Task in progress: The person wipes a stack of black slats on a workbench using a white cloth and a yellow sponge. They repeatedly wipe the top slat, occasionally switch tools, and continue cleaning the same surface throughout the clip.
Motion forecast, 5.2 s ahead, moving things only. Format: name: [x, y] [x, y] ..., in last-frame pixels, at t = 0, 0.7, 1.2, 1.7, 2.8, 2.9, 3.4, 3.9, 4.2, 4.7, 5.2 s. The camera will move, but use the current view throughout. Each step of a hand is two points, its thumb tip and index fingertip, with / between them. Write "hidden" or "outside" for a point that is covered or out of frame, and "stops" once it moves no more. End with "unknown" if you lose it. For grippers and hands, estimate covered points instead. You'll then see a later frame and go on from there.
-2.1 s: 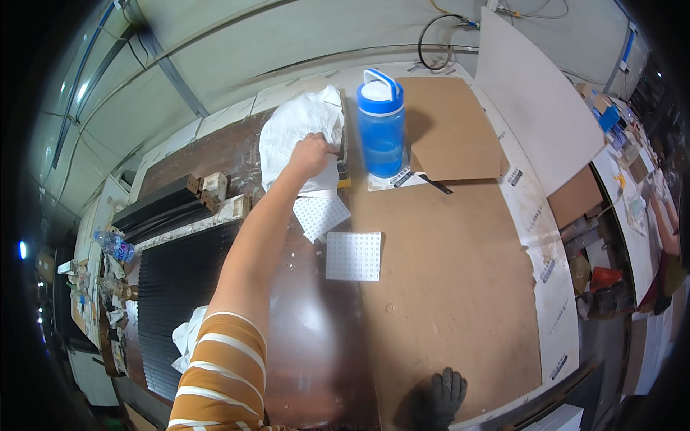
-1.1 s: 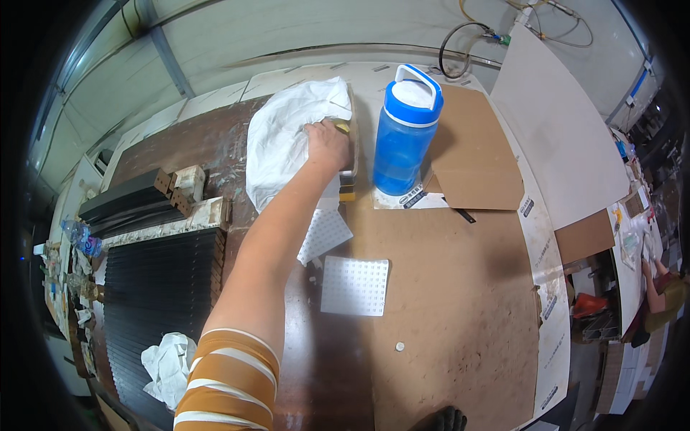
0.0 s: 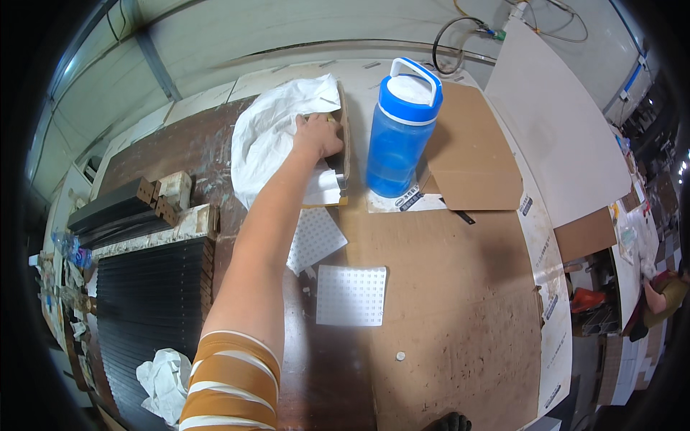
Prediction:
left hand: [337, 141]/[337, 126] [339, 138]/[339, 121] [333, 155]/[337, 137] [334, 155]/[335, 132] [337, 152]/[337, 120] [335, 138]/[338, 120] [313, 152]/[331, 121] [296, 166]/[322, 114] [317, 165]/[325, 121] [205, 289]/[210, 252] outside
right hand: outside/[445, 418] outside/[446, 419] outside/[445, 420] outside/[445, 420] outside/[444, 420] outside/[444, 420] outside/[446, 419] outside/[444, 419] outside/[445, 418] [423, 426]/[446, 408] [435, 404]/[455, 388]

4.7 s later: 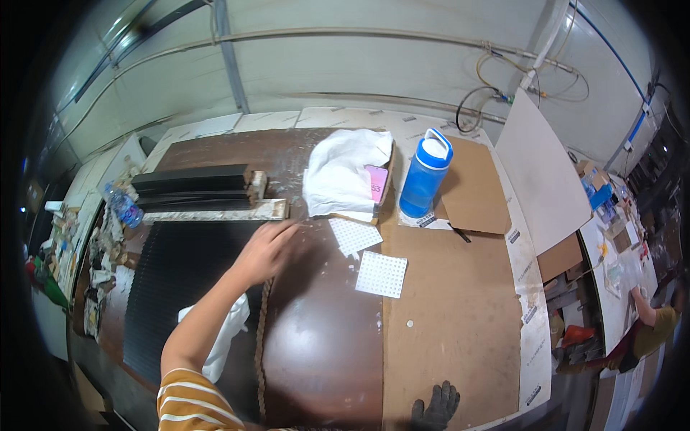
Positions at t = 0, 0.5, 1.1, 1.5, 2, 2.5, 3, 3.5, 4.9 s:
white wiping cloth: [221, 332] [221, 332] [219, 325] [128, 303] [115, 319] [153, 324] [151, 320] [156, 320] [179, 351]
left hand: [278, 253]/[294, 225] [162, 395]/[153, 381] [246, 334]/[236, 302] [133, 307]/[136, 301] [121, 321]/[123, 315] [170, 336]/[170, 330] [171, 335]/[178, 332] [178, 334]/[185, 333] [176, 357]/[179, 349]
right hand: [419, 402]/[439, 386] [429, 387]/[448, 374] [255, 396]/[248, 371] [258, 391]/[253, 367] [260, 395]/[254, 369] [250, 396]/[248, 371] [241, 396]/[242, 371] [235, 395]/[236, 370] [245, 393]/[246, 368]

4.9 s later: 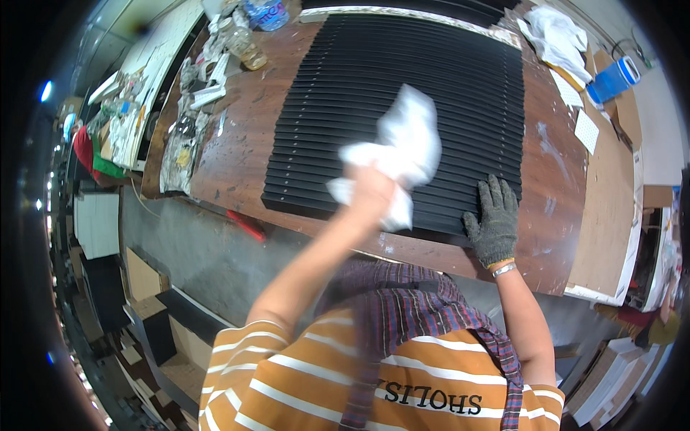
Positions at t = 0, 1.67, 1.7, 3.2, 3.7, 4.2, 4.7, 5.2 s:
white wiping cloth: [396, 159] [263, 148] [243, 157] [404, 133] [379, 138] [387, 139] [416, 142] [374, 139]
left hand: [384, 169]/[384, 159] [339, 161]/[350, 146] [321, 161]/[330, 148] [401, 157]/[409, 145] [372, 151]/[400, 145] [383, 146]/[407, 149] [396, 152]/[422, 155] [364, 153]/[381, 148]
right hand: [469, 216]/[484, 184] [468, 215]/[484, 183] [468, 215]/[484, 182] [462, 216]/[480, 184] [463, 179]/[485, 148] unknown

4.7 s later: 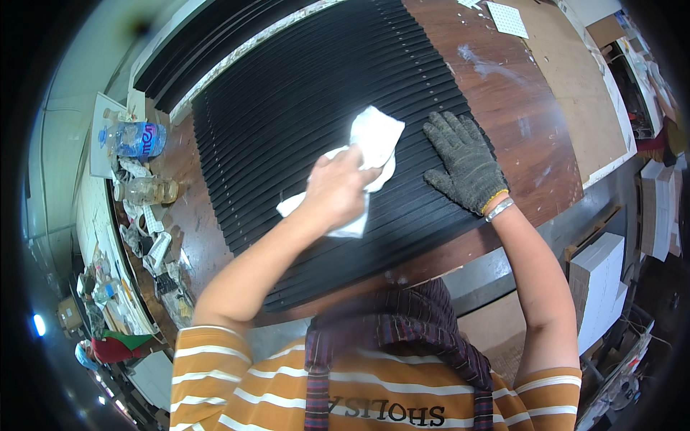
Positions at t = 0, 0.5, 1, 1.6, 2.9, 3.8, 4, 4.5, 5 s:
white wiping cloth: [354, 168] [316, 189] [268, 228] [304, 215] [288, 68] [257, 92] [251, 91] [327, 39] [286, 55]
left hand: [343, 193]/[368, 175] [316, 209]/[328, 190] [281, 209]/[266, 199] [352, 194]/[357, 170] [297, 44]/[288, 33] [234, 73]/[249, 61] [280, 93]/[274, 72] [364, 32]/[351, 15] [294, 56]/[301, 42]

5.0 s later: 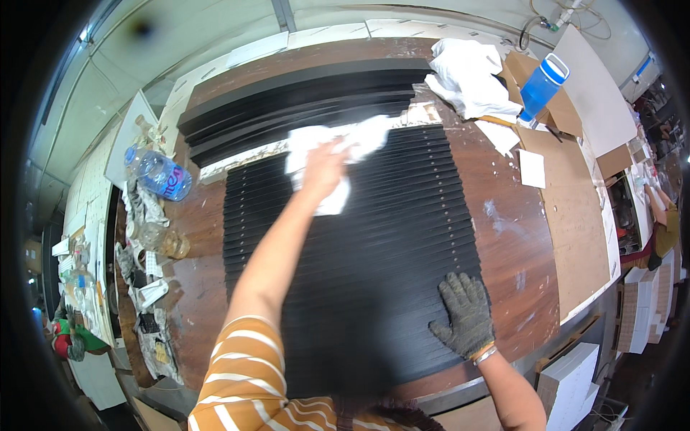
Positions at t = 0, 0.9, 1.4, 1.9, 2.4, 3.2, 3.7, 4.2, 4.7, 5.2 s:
white wiping cloth: [329, 159] [280, 239] [235, 315] [201, 325] [196, 325] [140, 379] [207, 380] [190, 338] [206, 313] [210, 311]
small clear bottle with white cap: [161, 239] [161, 239] [161, 239] [161, 239] [161, 239] [161, 239] [161, 239] [173, 220] [181, 275] [183, 268]
left hand: [336, 164]/[347, 151] [294, 254]/[291, 245] [194, 312]/[201, 309] [183, 323]/[187, 312] [167, 323]/[163, 313] [126, 374]/[116, 373] [202, 390]/[200, 376] [185, 347]/[180, 322] [196, 313]/[186, 287] [202, 309]/[194, 285]
right hand: [434, 326]/[444, 285] [442, 309]/[449, 274] [285, 283]/[289, 250] [128, 292]/[128, 255] [213, 303]/[216, 283] [156, 358]/[138, 343] [193, 326]/[197, 311] [177, 236]/[182, 206] [207, 272]/[185, 249] [208, 264]/[190, 248]

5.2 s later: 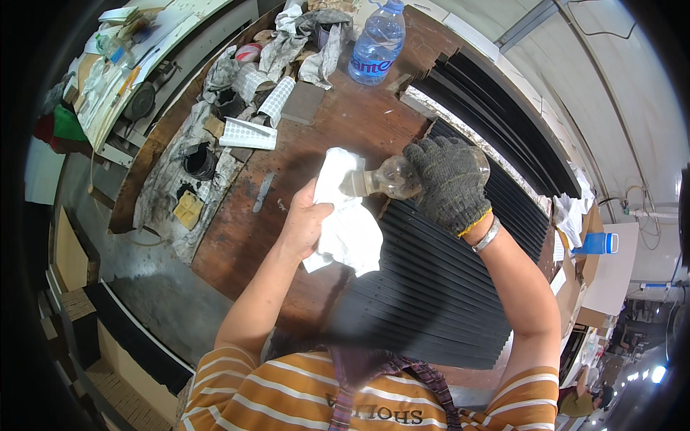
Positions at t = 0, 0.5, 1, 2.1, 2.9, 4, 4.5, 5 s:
white wiping cloth: [345, 218] [347, 219] [298, 203] [413, 159] [496, 193] [497, 193] [480, 180] [348, 183]
small clear bottle with white cap: [415, 175] [416, 170] [381, 105] [362, 107] stops
left hand: [334, 208]/[345, 178] [334, 213]/[347, 183] [276, 209]/[285, 177] [458, 170]/[466, 149] [520, 197]/[526, 183] [492, 225]/[503, 210] [478, 206]/[480, 185] [360, 186]/[352, 168]
right hand: [411, 184]/[409, 156] [412, 183]/[407, 150] [358, 112]/[370, 93] [519, 212]/[534, 203] [529, 221]/[536, 212] [527, 249]/[532, 235] [518, 265]/[528, 251] [522, 259]/[531, 248]

